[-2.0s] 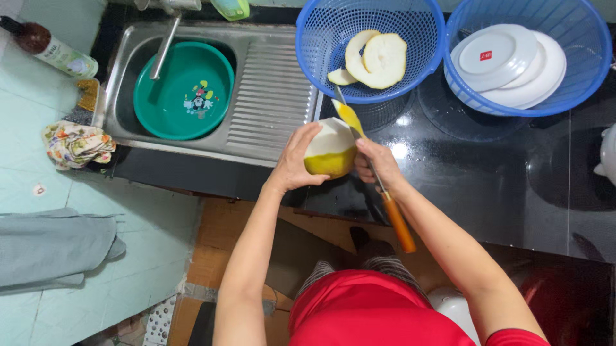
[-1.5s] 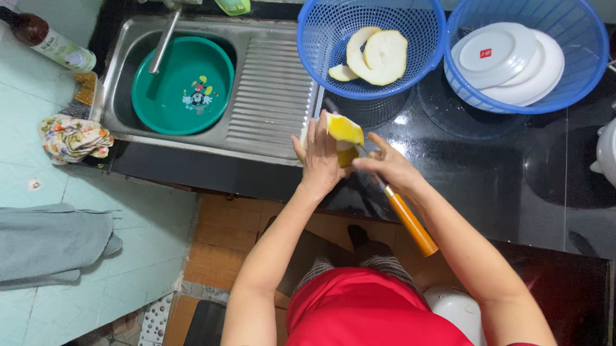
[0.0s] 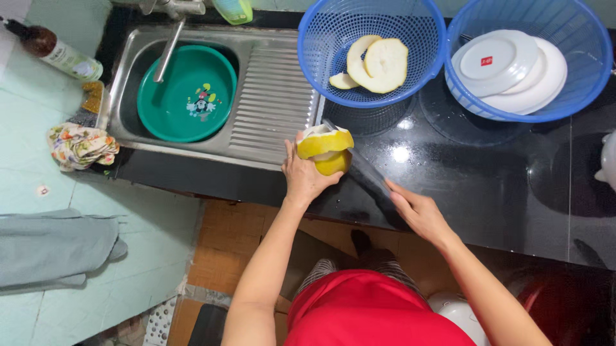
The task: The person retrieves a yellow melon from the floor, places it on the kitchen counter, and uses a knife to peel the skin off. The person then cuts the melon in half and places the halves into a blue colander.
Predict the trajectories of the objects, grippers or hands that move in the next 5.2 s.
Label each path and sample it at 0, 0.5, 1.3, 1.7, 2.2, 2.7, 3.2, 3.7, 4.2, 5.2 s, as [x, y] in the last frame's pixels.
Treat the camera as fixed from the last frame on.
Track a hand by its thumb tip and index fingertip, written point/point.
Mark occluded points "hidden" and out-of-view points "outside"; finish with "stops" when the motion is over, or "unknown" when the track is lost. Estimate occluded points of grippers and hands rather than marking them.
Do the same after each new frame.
cleaver knife with wooden handle: [373, 178] [357, 163] [333, 137] [364, 165] [353, 147] [374, 171] [341, 141] [345, 143] [384, 169] [362, 150]
left hand: [340, 177]/[312, 135] [328, 166]/[304, 135] [331, 166]/[305, 129] [344, 166]/[316, 129] [347, 179]/[323, 143] [335, 182]/[312, 144] [326, 173]/[303, 130] [358, 174]/[333, 135] [355, 172]/[327, 142] [334, 178]/[316, 148]
right hand: [393, 196]/[387, 182] [361, 164]/[360, 147] [345, 154]/[343, 124] [378, 190]/[379, 159] [363, 165]/[364, 148] [388, 188]/[384, 175] [345, 149]/[344, 135] [354, 162]/[361, 134] [404, 197]/[405, 176] [360, 147]/[353, 141]

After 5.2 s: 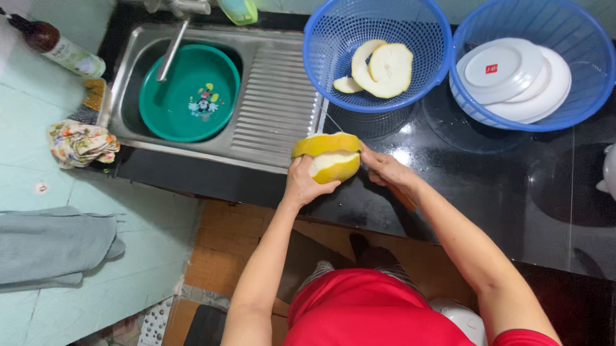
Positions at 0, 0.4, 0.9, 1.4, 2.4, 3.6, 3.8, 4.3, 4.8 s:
yellow melon: [333, 162] [329, 160] [326, 164] [335, 172] [319, 160] [340, 177] stops
cleaver knife with wooden handle: [365, 156] [348, 144] [361, 175] [371, 176] [377, 151] [405, 161] stops
long curled strip of yellow peel: hidden hidden hidden hidden [310, 129] [312, 117] [307, 114] [351, 126] [347, 77]
left hand: [336, 182]/[318, 152] [331, 184]/[314, 138] [350, 185]/[324, 149] [347, 190]/[324, 153] [320, 191]/[296, 152] [341, 201]/[332, 183] [330, 174]/[324, 165] [305, 141]/[295, 120] [311, 98]/[311, 92]
right hand: [362, 152]/[355, 146] [356, 161]/[361, 135] [368, 199]/[373, 172] [379, 188]/[379, 173] [383, 170]/[390, 148] [358, 140]/[364, 135] [349, 126]/[349, 116] [315, 122]/[306, 106] [368, 45]/[353, 32]

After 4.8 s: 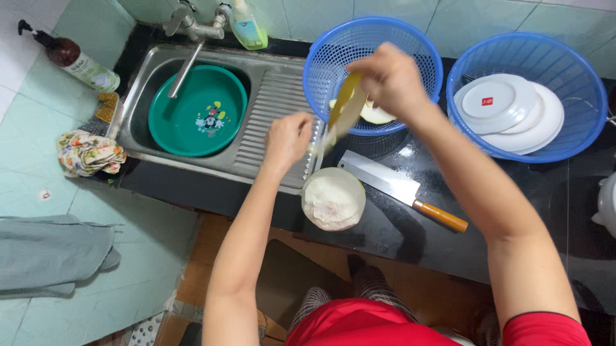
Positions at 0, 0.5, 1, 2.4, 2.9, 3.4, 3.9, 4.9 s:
yellow melon: [333, 199] [333, 199] [333, 199] [336, 185] [336, 182] [336, 187] stops
cleaver knife with wooden handle: [397, 186] [397, 186] [397, 186] [393, 196] [391, 223] [366, 204] [386, 209] [348, 184]
long curled strip of yellow peel: [346, 106] [376, 72] [369, 91] stops
left hand: [311, 123]/[311, 117] [365, 111]/[362, 78] [353, 180]/[343, 132] [344, 213]/[321, 161] [350, 209]/[314, 159] [351, 209]/[321, 169] [341, 210]/[318, 170] [345, 213]/[319, 164]
right hand: [366, 79]/[352, 66] [409, 70]/[406, 53] [392, 145]/[388, 130] [416, 219]/[416, 199] [422, 251]/[416, 232] [386, 224]/[381, 207] [411, 234]/[403, 221] [355, 193]/[366, 165]

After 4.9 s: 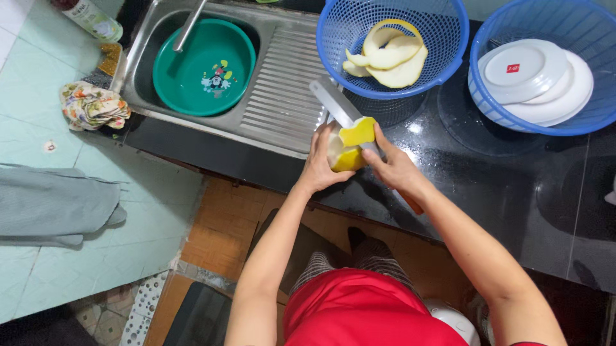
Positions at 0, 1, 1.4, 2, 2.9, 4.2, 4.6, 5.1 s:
cleaver knife with wooden handle: [362, 138] [381, 150] [395, 166] [363, 127] [383, 166] [354, 143] [379, 169] [370, 143]
left hand: [355, 173]/[331, 121] [362, 174]/[341, 134] [352, 176]/[331, 132] [351, 171]/[334, 128] [365, 167]/[345, 134] [367, 171]/[337, 130] [364, 168]/[348, 127] [369, 172]/[343, 136]
right hand: [367, 152]/[379, 124] [391, 162]/[388, 144] [413, 182]/[410, 163] [370, 147]/[374, 120] [393, 185]/[396, 163] [365, 164]/[362, 133] [384, 196]/[394, 164] [376, 167]/[386, 135]

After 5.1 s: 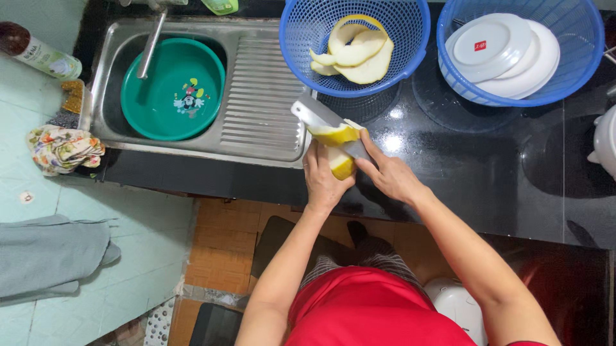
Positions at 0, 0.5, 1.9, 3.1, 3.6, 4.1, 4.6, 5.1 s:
yellow melon: [334, 157] [330, 152] [346, 139] [330, 134] [330, 134] [328, 144] [330, 137] [334, 139]
cleaver knife with wooden handle: [350, 140] [388, 105] [402, 149] [375, 171] [336, 135] [353, 131] [352, 128] [383, 163]
long curled strip of yellow peel: hidden [351, 108] [350, 54] stops
left hand: [355, 169]/[321, 138] [337, 174]/[310, 133] [354, 162]/[339, 104] [348, 149]/[306, 117] [348, 154]/[313, 122] [347, 160]/[317, 128] [348, 162]/[308, 127] [348, 168]/[317, 116]
right hand: [361, 164]/[366, 130] [396, 131]/[397, 103] [406, 138]/[404, 160] [393, 196]/[392, 165] [351, 153]/[352, 125] [362, 146]/[358, 130] [362, 141]/[361, 135] [391, 186]/[394, 155]

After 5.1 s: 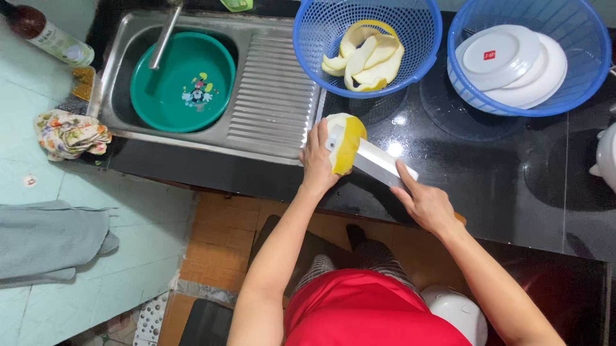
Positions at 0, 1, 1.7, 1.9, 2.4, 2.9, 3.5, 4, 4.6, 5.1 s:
cleaver knife with wooden handle: [387, 167] [374, 145] [340, 152] [369, 163] [364, 140] [382, 158] [348, 126] [384, 160] [370, 139] [366, 136]
left hand: [352, 171]/[324, 118] [352, 176]/[331, 135] [331, 142]/[323, 116] [326, 139]/[320, 120] [340, 153]/[332, 126] [344, 164]/[329, 128] [349, 156]/[316, 121] [346, 153]/[327, 119] [351, 167]/[329, 124] [345, 177]/[320, 132]
right hand: [393, 191]/[398, 160] [378, 143]/[375, 129] [354, 174]/[348, 141] [373, 191]/[381, 158] [371, 158]/[375, 134] [392, 168]/[387, 150] [361, 142]/[355, 114] [393, 184]/[397, 153] [379, 148]/[373, 137] [368, 137]/[357, 126]

